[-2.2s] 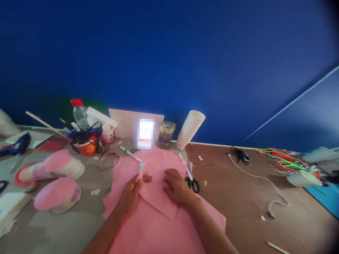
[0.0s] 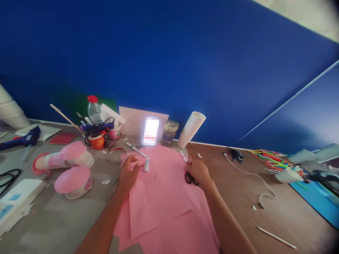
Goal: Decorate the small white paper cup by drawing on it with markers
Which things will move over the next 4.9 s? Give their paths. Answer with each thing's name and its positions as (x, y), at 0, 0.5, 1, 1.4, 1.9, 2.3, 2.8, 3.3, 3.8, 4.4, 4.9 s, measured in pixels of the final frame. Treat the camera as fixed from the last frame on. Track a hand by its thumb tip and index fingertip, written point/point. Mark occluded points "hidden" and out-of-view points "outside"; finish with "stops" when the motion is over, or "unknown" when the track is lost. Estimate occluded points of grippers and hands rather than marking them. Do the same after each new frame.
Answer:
small white paper cup: (198, 119) (198, 119) (198, 119) (194, 119) (207, 98) (146, 169) (128, 160) (159, 187) (161, 194) (160, 190) (161, 183)
left hand: (138, 162)/(136, 156) (138, 165)/(142, 163) (142, 166)/(146, 168) (143, 166)/(146, 167) (142, 165)/(145, 164) (147, 167)/(148, 160) (127, 154)/(131, 156) (158, 183)/(166, 180) (161, 196)/(166, 191) (159, 193)/(166, 184) (161, 187)/(164, 173)
right hand: (188, 162)/(186, 159) (177, 163)/(175, 160) (196, 137)/(197, 132) (200, 122)/(196, 117) (210, 105)/(208, 105) (151, 164)/(148, 166) (151, 164)/(148, 156) (144, 172)/(143, 163) (145, 170)/(144, 163) (158, 158)/(158, 152) (188, 159)/(186, 158)

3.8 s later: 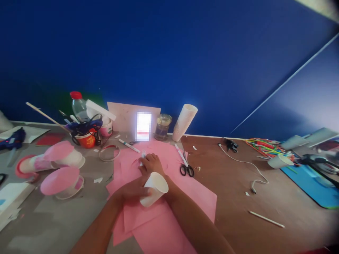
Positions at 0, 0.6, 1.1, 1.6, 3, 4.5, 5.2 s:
small white paper cup: (154, 189) (153, 185) (154, 178) (155, 179) (158, 169) (156, 187) (149, 191)
white marker with pink band: (182, 155) (182, 155) (182, 155) (179, 150) (177, 160) (167, 177) (157, 182)
white marker cap: (176, 146) (176, 146) (176, 146) hidden (167, 149) (156, 158) (143, 164)
left hand: (153, 191)/(160, 186) (151, 189)/(160, 179) (154, 182)/(157, 169) (156, 184)/(159, 169) (147, 166)/(154, 160) (146, 163)/(149, 159) (146, 164)/(147, 163)
right hand: (139, 167)/(139, 160) (152, 154)/(152, 148) (182, 153)/(181, 152) (180, 152)/(176, 146) (168, 157)/(167, 154) (154, 180)/(150, 172) (148, 185)/(141, 176)

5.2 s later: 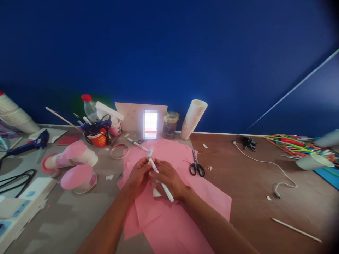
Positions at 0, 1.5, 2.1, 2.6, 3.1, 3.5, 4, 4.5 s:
white marker with pink band: (162, 181) (156, 177) (156, 177) (156, 178) (157, 177) (156, 177) (157, 179) (155, 183)
white marker cap: (151, 162) (145, 158) (144, 159) (144, 159) (144, 159) (144, 159) (142, 159) (125, 154)
left hand: (154, 161)/(155, 160) (147, 158)/(150, 163) (147, 158)/(149, 164) (146, 158)/(148, 164) (146, 157)/(148, 163) (146, 156)/(148, 163) (143, 160)/(149, 162) (119, 149)/(123, 152)
right hand: (156, 182)/(149, 173) (156, 182)/(150, 184) stops

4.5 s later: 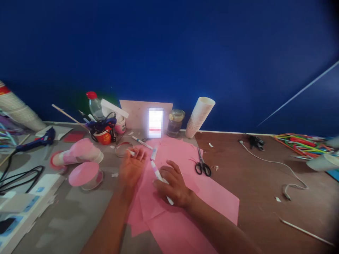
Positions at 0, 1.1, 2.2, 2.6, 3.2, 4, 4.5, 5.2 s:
small white paper cup: hidden (176, 179) (170, 170) stops
white marker with pink band: (162, 183) (189, 161) (191, 156) (190, 156) (193, 163) (193, 163) (193, 165) (188, 183)
left hand: (125, 147)/(129, 150) (173, 172)/(172, 166) (170, 167)/(171, 166) (169, 166)/(171, 165) (170, 166)/(172, 167) (170, 167)/(172, 165) (170, 166)/(172, 166) (171, 168)/(170, 168)
right hand: (163, 185)/(156, 185) (183, 158)/(181, 156) (190, 154)/(188, 160) (186, 154)/(185, 159) (181, 159)/(184, 161) (180, 159)/(181, 161) (180, 160)/(180, 162) (177, 172)/(172, 165)

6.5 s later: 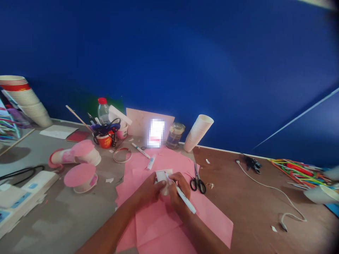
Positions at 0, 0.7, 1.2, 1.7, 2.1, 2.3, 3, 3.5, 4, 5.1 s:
white marker with pink band: (182, 195) (183, 193) (186, 192) (185, 191) (188, 187) (189, 187) (185, 194) (184, 193) (194, 182) (189, 180)
left hand: (168, 178)/(164, 178) (169, 178)/(165, 177) (169, 180)/(165, 178) (169, 179)/(165, 177) (167, 178)/(164, 176) (167, 178)/(165, 176) (167, 177)/(164, 176) (167, 177)/(164, 175) (163, 172)/(163, 183) (163, 171)/(163, 186)
right hand: (171, 181)/(169, 180) (172, 180)/(169, 179) (176, 180)/(172, 180) (176, 179)/(172, 178) (179, 176)/(175, 176) (179, 176)/(175, 176) (175, 181)/(172, 181) (175, 180)/(172, 179) (188, 169)/(185, 163) (180, 170)/(179, 163)

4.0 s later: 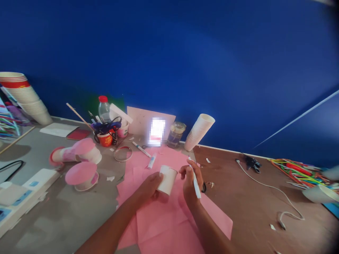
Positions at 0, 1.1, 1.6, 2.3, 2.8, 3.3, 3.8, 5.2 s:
small white paper cup: (167, 180) (167, 181) (168, 164) (158, 167) (159, 169) stops
left hand: (164, 171)/(164, 181) (164, 170)/(164, 184) (157, 167)/(160, 166) (158, 168)/(158, 171) (159, 168)/(160, 172) (161, 169)/(161, 171) (160, 169)/(160, 169) (161, 169)/(161, 168)
right hand: (189, 168)/(186, 162) (181, 169)/(180, 162) (178, 169)/(180, 162) (191, 168)/(181, 165) (183, 172)/(176, 172) (179, 173)/(175, 178) (179, 173)/(178, 182) (181, 168)/(178, 173)

